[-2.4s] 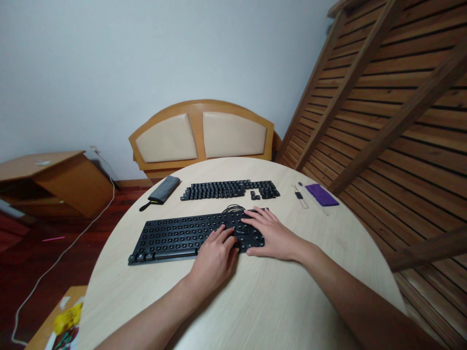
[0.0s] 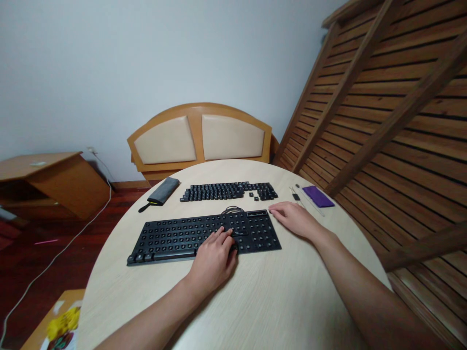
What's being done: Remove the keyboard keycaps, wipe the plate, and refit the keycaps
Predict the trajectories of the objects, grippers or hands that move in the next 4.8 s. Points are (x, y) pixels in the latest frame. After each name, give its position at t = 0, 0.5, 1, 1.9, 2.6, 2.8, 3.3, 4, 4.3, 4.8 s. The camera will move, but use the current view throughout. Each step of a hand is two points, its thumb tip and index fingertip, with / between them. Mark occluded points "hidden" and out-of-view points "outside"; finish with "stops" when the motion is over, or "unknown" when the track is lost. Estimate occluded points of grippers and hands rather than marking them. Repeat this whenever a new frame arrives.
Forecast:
small black keycap: (271, 211) (276, 213) (244, 240) (239, 246) stops
right hand: (273, 211)/(267, 213) (277, 213)/(272, 211) (246, 246)/(241, 241) (241, 250)/(237, 245) (240, 250)/(239, 245) stops

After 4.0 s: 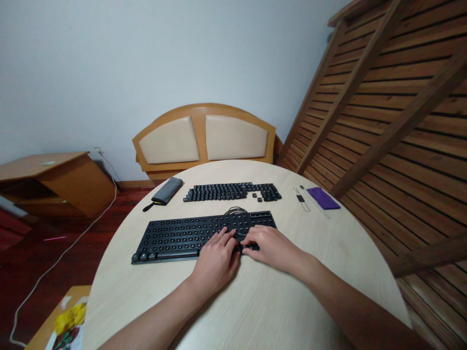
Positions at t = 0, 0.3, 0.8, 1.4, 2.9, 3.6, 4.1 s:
small black keycap: (260, 199) (260, 199) (260, 199) (260, 199) (279, 214) (250, 242) (250, 244)
right hand: (245, 250)/(242, 246) (245, 250)/(242, 246) (245, 250)/(243, 248) (256, 219)/(253, 207) (282, 215)/(275, 213) (253, 250)/(246, 242) (256, 248)/(245, 242)

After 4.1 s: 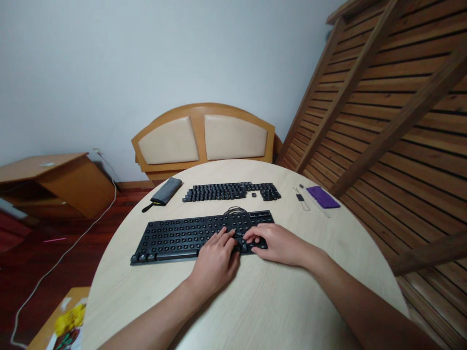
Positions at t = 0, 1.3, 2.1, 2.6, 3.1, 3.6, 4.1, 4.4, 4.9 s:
right hand: (255, 248)/(244, 242) (252, 250)/(252, 247) (251, 250)/(252, 247) (251, 249)/(252, 247) (252, 249)/(252, 248) (252, 249)/(252, 250) (253, 238)/(253, 239) (274, 207)/(269, 198) (272, 211)/(265, 196)

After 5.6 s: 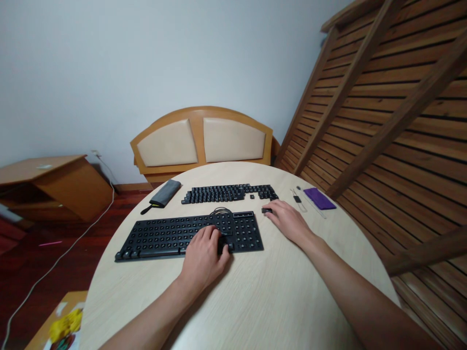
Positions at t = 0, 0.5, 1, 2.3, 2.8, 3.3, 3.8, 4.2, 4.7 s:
wide black keycap: (266, 210) (244, 241) (241, 243) (242, 245) (242, 244) (242, 245) (242, 244) hidden hidden
left hand: (224, 244)/(221, 239) (239, 251)/(241, 239) (238, 244)/(242, 243) (235, 248)/(240, 248) (238, 248)/(241, 244) (239, 248)/(242, 250) stops
right hand: (267, 212)/(262, 209) (246, 246)/(247, 241) (245, 245)/(244, 243) (246, 248)/(244, 248) (246, 247)/(244, 246) (246, 248)/(246, 248) (248, 241)/(247, 243) (269, 213)/(269, 195) (271, 210)/(266, 197)

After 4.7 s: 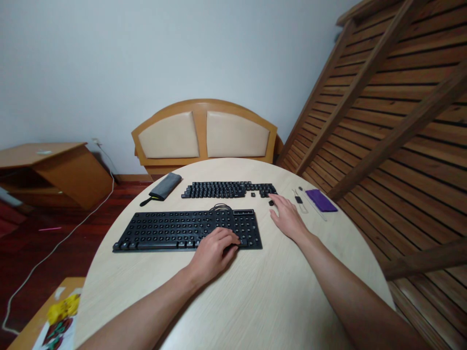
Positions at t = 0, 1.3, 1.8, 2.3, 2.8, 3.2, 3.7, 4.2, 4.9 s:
small black keycap: (271, 203) (253, 237) (251, 241) stops
right hand: (272, 209)/(268, 196) (255, 242)/(249, 239) (256, 244)/(248, 243) (254, 244)/(247, 244) (250, 245)/(246, 243) (251, 245)/(245, 243) (251, 245)/(246, 243) (251, 246)/(247, 244) (276, 208)/(278, 196)

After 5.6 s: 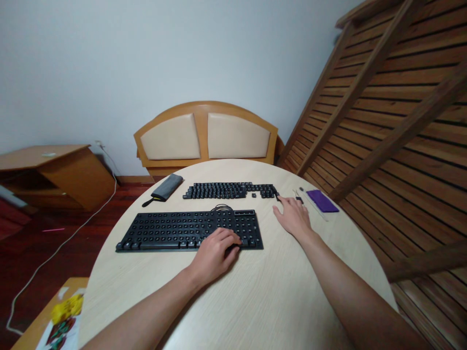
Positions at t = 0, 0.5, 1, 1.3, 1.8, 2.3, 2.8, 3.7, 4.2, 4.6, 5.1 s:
long black keycap: (278, 196) (283, 204) (284, 207) (275, 212) (261, 225) (260, 235) (259, 237) stops
right hand: (276, 205)/(279, 197) (276, 215)/(282, 220) (281, 208)/(281, 205) (271, 214)/(271, 213) (262, 225)/(256, 225) (262, 242)/(256, 235) (260, 245)/(255, 238) (260, 244)/(256, 238) (260, 245)/(256, 238) (259, 245)/(256, 240) (259, 245)/(254, 237)

